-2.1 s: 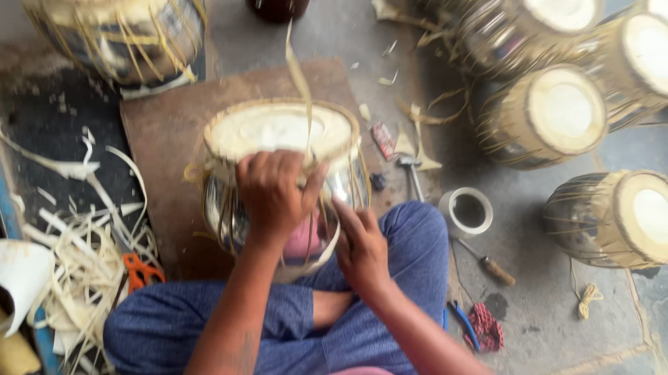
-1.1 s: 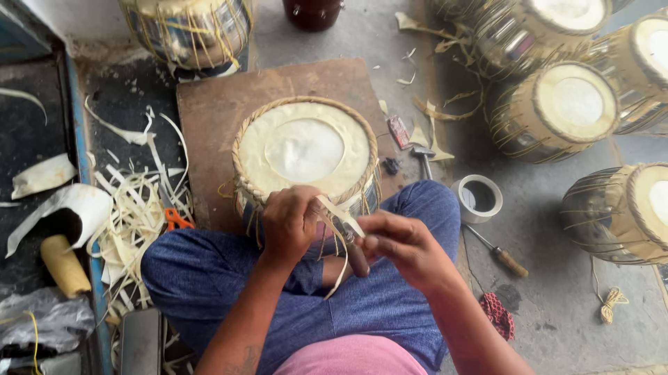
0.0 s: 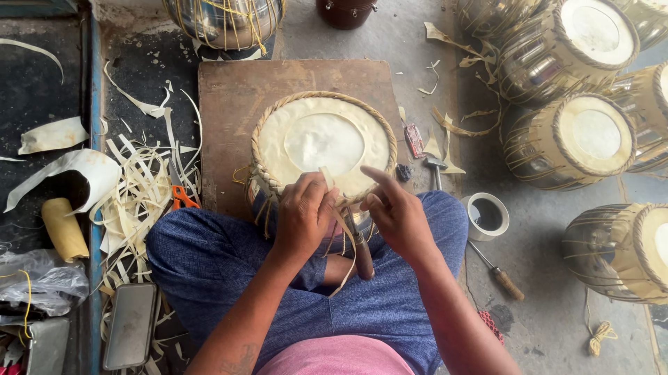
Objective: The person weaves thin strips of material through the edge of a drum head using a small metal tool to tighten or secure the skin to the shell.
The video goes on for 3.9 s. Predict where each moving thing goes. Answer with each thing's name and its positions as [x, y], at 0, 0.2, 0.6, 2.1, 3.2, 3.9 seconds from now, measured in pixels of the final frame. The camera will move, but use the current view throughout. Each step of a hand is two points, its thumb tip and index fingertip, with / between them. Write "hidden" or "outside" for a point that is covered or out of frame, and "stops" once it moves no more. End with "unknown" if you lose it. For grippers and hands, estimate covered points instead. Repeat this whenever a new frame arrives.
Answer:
drum with cream skin and braided rim: [324, 161] [323, 161] [323, 159] [323, 157] [329, 156] [337, 147]
thin cream rawhide strip: [334, 198] [333, 197] [336, 194] [358, 245] [354, 253] [345, 219]
left hand: [337, 191]/[328, 187] [336, 189]/[328, 183] [339, 189]/[329, 184] [343, 180]/[347, 171] [337, 212]/[344, 192] [332, 208]/[341, 198]
right hand: [369, 199]/[366, 168] [367, 202]/[361, 175] [362, 201]/[355, 181] [346, 276]/[338, 265] [371, 285]/[378, 281] [357, 232]/[357, 240]

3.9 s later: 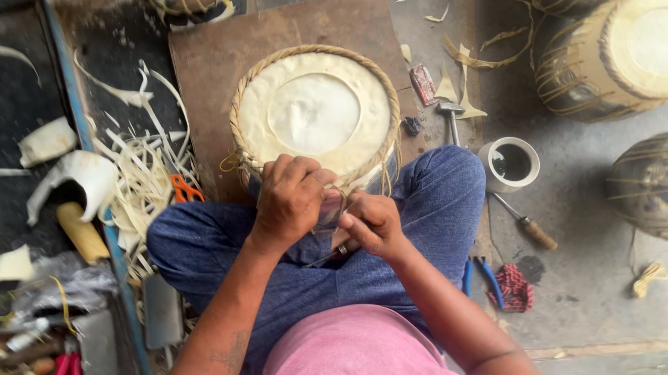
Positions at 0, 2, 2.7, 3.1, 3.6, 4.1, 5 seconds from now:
drum with cream skin and braided rim: [315, 127] [310, 141] [301, 136] [299, 132] [303, 139] [303, 156] [308, 150]
awl with dark wooden handle: [342, 250] hidden [254, 112] [253, 125] [304, 161] [299, 171] [299, 171]
thin cream rawhide strip: [345, 198] [336, 239] [336, 239] [336, 239] [336, 239] [336, 239] [328, 240]
thin cream rawhide strip: [335, 263] [335, 263] [335, 263] [335, 263] [335, 263] [335, 263] [307, 253]
left hand: [324, 193]/[330, 183] [308, 190]/[304, 180] [299, 188]/[294, 174] [286, 185]/[284, 170] [291, 190]/[281, 177] [276, 220]/[274, 213] [321, 257]/[320, 243]

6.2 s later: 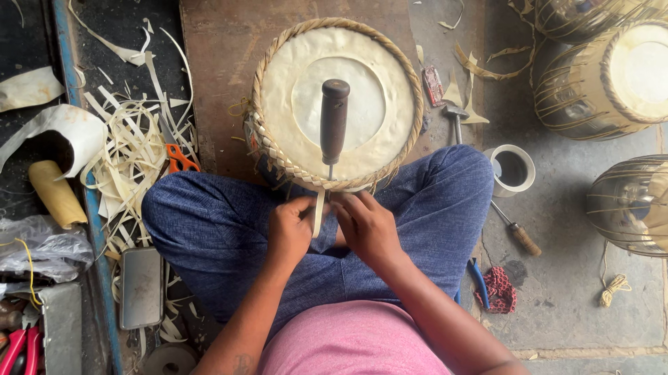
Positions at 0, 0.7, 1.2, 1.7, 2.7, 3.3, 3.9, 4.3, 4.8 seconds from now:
drum with cream skin and braided rim: [336, 109] [336, 109] [330, 116] [337, 108] [335, 102] [328, 94] [330, 105] [335, 103] [337, 98]
awl with dark wooden handle: [333, 125] [330, 129] [328, 127] [412, 122] [356, 241] [356, 241] [356, 241] [351, 250] [457, 207]
thin cream rawhide strip: [342, 220] [347, 235] [347, 235] [347, 235] [347, 235] [346, 214] [344, 198] [333, 210] [341, 214]
thin cream rawhide strip: [318, 214] [319, 215] [326, 221] [343, 197] [377, 152] [367, 188] [350, 146] stops
left hand: [326, 207]/[326, 207] [324, 210]/[326, 210] [332, 202]/[341, 183] [338, 185]/[351, 176] [339, 199]/[335, 174] [349, 182]/[333, 174] [333, 189]/[326, 174] [326, 189]/[318, 174] [325, 193]/[311, 176]
right hand: [337, 211]/[334, 196] [327, 124]/[347, 87] [316, 120]/[326, 90] [495, 105]/[432, 127] [385, 144]/[382, 148] [348, 163]/[352, 157] [364, 210]/[361, 205] [343, 240]/[339, 234] [428, 245]/[416, 235]

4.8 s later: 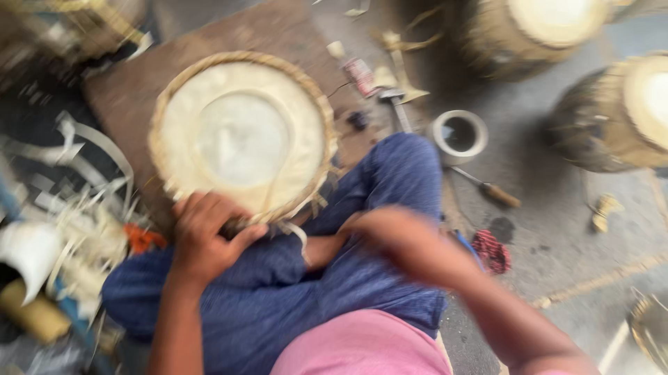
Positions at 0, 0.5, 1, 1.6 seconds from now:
drum with cream skin and braided rim: [243, 141] [245, 144] [234, 147] [225, 146]
awl with dark wooden handle: [402, 203] [489, 131] [483, 118] [95, 118]
left hand: [266, 234]/[245, 223] [266, 224]/[252, 214] [263, 220]/[244, 215] [254, 196]/[248, 202]
right hand: [384, 250]/[370, 244] [475, 139]/[490, 123] [524, 83]/[517, 80] [239, 118]/[253, 94]

